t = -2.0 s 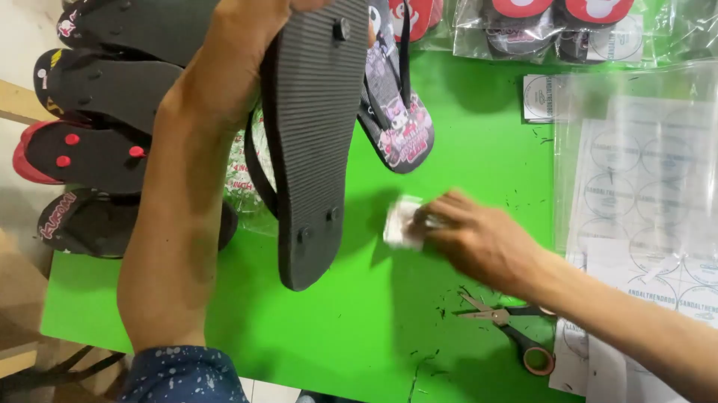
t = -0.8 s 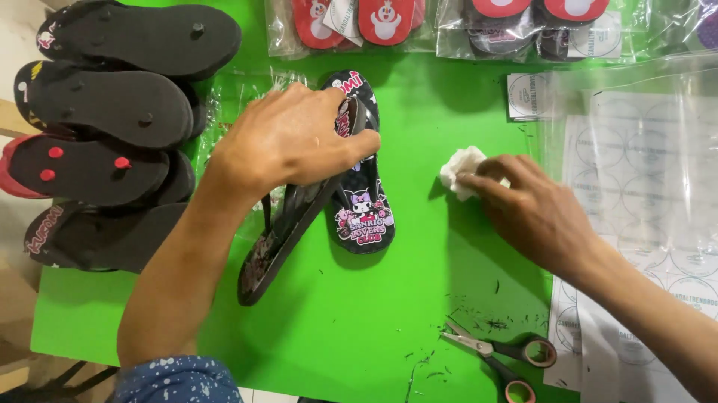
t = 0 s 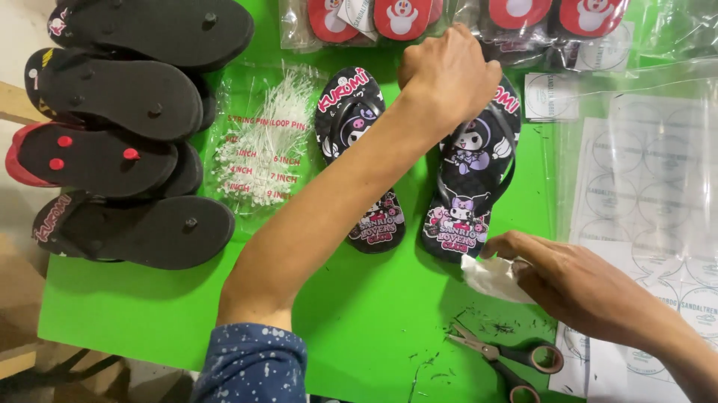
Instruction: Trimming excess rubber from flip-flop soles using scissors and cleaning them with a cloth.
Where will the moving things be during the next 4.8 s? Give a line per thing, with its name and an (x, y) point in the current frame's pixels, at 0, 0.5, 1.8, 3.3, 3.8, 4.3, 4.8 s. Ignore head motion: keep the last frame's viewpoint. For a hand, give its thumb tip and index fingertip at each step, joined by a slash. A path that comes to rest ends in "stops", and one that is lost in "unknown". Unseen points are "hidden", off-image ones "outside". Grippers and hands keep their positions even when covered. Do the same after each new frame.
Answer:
black Kuromi flip-flop: (471, 168) (467, 165) (459, 171) (448, 184) stops
black Kuromi flip-flop: (357, 151) (357, 151) (357, 151) (362, 166) (362, 160) stops
crumpled white cloth: (494, 278) (491, 261) (498, 108) (363, 71) (405, 151) (370, 271) (386, 256)
left hand: (487, 60)/(451, 32) (453, 140)/(438, 134) (463, 152)/(476, 110) (384, 124)/(340, 88) (365, 113)/(352, 93) (353, 103)/(351, 89) (414, 170)/(334, 82)
right hand: (515, 269)/(492, 254) (516, 283)/(506, 258) (506, 128)/(499, 108) (379, 69)/(367, 57) (417, 155)/(398, 146) (388, 272)/(366, 270) (402, 256)/(376, 255)

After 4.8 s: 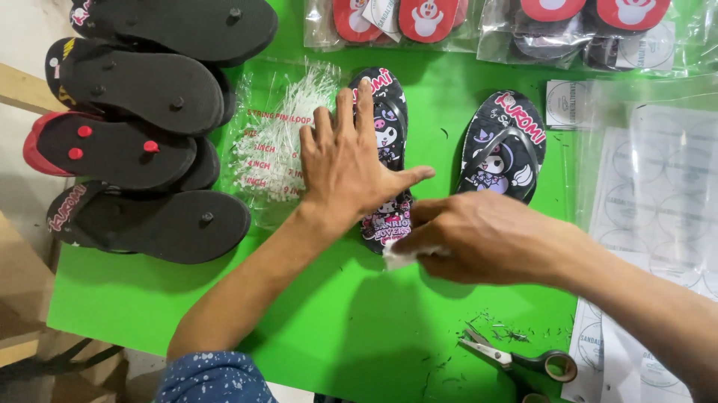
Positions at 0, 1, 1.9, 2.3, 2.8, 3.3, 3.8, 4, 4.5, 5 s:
black Kuromi flip-flop: (494, 179) (494, 179) (494, 179) (494, 179) (463, 173) stops
black Kuromi flip-flop: (381, 159) (374, 155) (401, 153) (398, 153) (394, 162) stops
crumpled white cloth: (404, 256) (392, 87) (405, 295) (426, 286) stops
left hand: (435, 172)/(360, 80) (402, 178)/(399, 145) (387, 132)/(396, 96) (383, 123)/(375, 92) (340, 132)/(297, 86) (352, 177)/(316, 125) (352, 183)/(316, 128) (351, 183)/(316, 127) (354, 181)/(318, 120) (350, 181)/(304, 125)
right hand: (421, 257)/(395, 254) (404, 82)/(416, 95) (422, 304)/(413, 283) (511, 241)/(518, 183) (484, 146)/(480, 112) (382, 82)/(372, 75) (340, 70)/(346, 72) (364, 48)/(383, 71) (386, 40)/(392, 63) (428, 11)/(425, 24)

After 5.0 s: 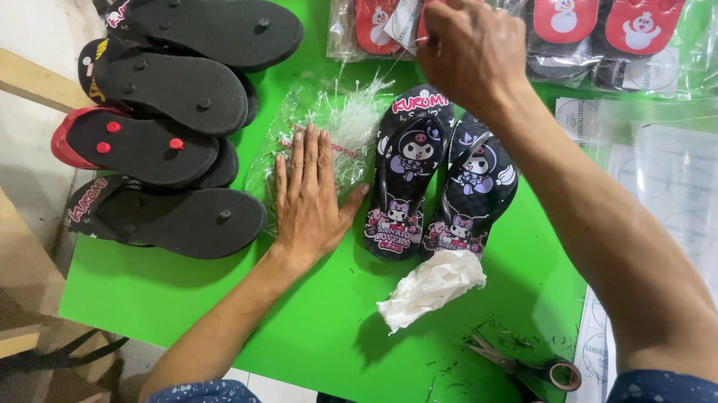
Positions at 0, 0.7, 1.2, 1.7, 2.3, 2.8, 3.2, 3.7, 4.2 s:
thin white plastic loop pin: (395, 62) (529, 171) (561, 199) (554, 206) (542, 208) (513, 238) (522, 276) hidden hidden
black-handled scissors: (513, 366) (513, 366) (513, 366) (513, 366) (517, 364) (567, 365) (621, 304) (614, 289) (609, 287)
left hand: (365, 187)/(322, 133) (458, 175)/(450, 105) (528, 183)/(530, 166) (526, 177)/(526, 150) (526, 180)/(522, 166) (525, 176)/(528, 165) (555, 229)/(561, 222) (558, 268)/(564, 251) (539, 261)/(567, 236)
right hand: (445, 30)/(441, 42) (570, 192)/(572, 202) (605, 235)/(596, 213) outside/(529, 361) outside/(519, 354) outside/(557, 367) (618, 334)/(630, 305) (599, 321)/(619, 287) (603, 331)/(613, 288)

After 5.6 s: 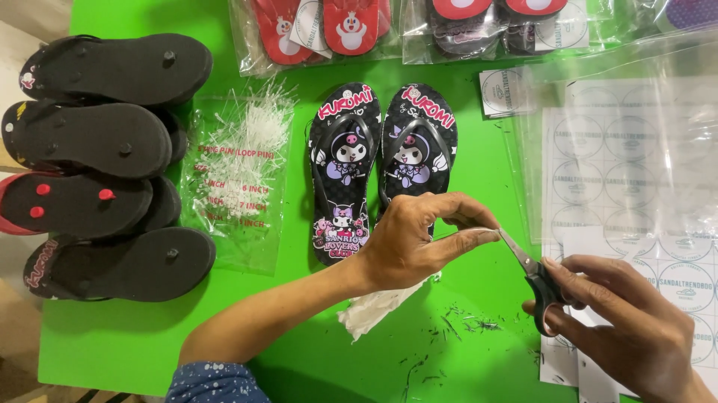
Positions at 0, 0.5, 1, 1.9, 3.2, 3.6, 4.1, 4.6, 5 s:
thin white plastic loop pin: (462, 232) (467, 238) (470, 237) (472, 238) (481, 248) (480, 255) stops
left hand: (491, 239)/(497, 226) (493, 249)/(497, 237) (491, 251)/(495, 238) (498, 261)/(501, 249) (500, 246)/(496, 248) stops
right hand: (538, 303)/(551, 270) (528, 302)/(550, 268) (526, 298)/(549, 286) (525, 300)/(550, 275) (521, 321)/(551, 271) (515, 317)/(546, 274) (516, 321)/(549, 277) (524, 310)/(546, 279) (512, 325)/(549, 278)

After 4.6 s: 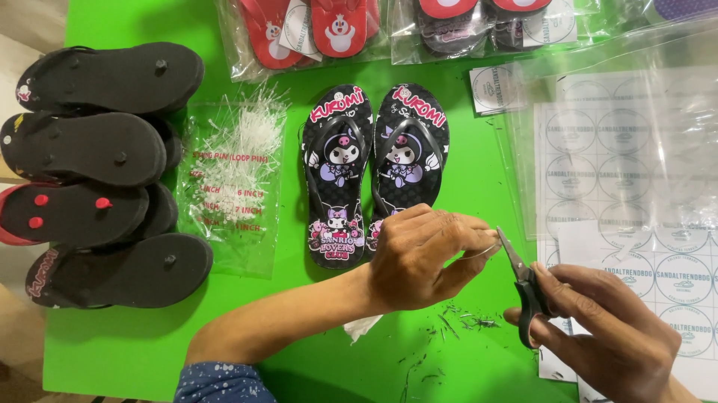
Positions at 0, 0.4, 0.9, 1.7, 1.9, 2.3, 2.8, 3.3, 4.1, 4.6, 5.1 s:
thin white plastic loop pin: (471, 256) (471, 255) (470, 244) (486, 231) (486, 230) (474, 231) (459, 233) stops
black-handled scissors: (524, 275) (521, 275) (525, 271) (540, 262) (535, 263) (533, 265) (530, 273) (530, 274) (531, 271) (534, 268) (528, 273)
left hand: (491, 246)/(490, 246) (490, 243)/(487, 242) (490, 246)/(490, 241) (489, 235)/(492, 230) (488, 234)/(490, 229) (489, 240)/(492, 230) (490, 236)/(488, 224) (490, 234)/(488, 226) (487, 242)/(491, 227) (492, 241)/(496, 223) (486, 252)/(496, 234)
right hand: (520, 307)/(539, 276) (508, 323)/(542, 275) (515, 299)/(544, 268) (530, 290)/(560, 260) (526, 292)/(554, 261) (530, 295)/(547, 262) (529, 324)/(542, 268) (530, 326)/(542, 269) (531, 301)/(545, 268) (527, 294)/(548, 270) (520, 300)/(545, 271)

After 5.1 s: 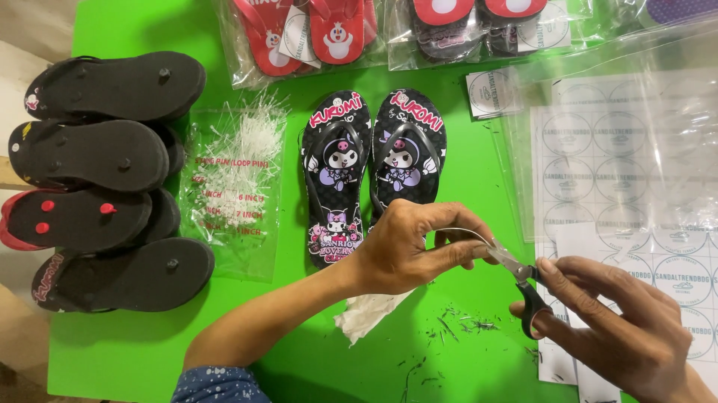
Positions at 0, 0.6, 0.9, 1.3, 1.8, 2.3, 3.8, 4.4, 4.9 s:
thin white plastic loop pin: (458, 229) (455, 235) (455, 233) (455, 234) (465, 241) (431, 201) (416, 185) (411, 184) (395, 178)
black-handled scissors: (524, 273) (520, 282) (519, 281) (519, 284) (520, 271) (542, 238) (479, 308) stops
left hand: (482, 253)/(491, 235) (479, 266)/(488, 257) (478, 264)/(487, 258) (478, 268)/(484, 262) (484, 250)/(484, 248) (455, 208)/(449, 209) (362, 199)/(364, 175) (352, 183)/(354, 155) (352, 169)/(346, 168)
right hand: (517, 300)/(541, 271) (519, 321)/(536, 283) (522, 310)/(538, 276) (529, 313)/(532, 280) (514, 313)/(538, 265) (570, 276)/(557, 233) (455, 208)/(457, 203) (438, 213)/(441, 203) (424, 196)/(425, 189)

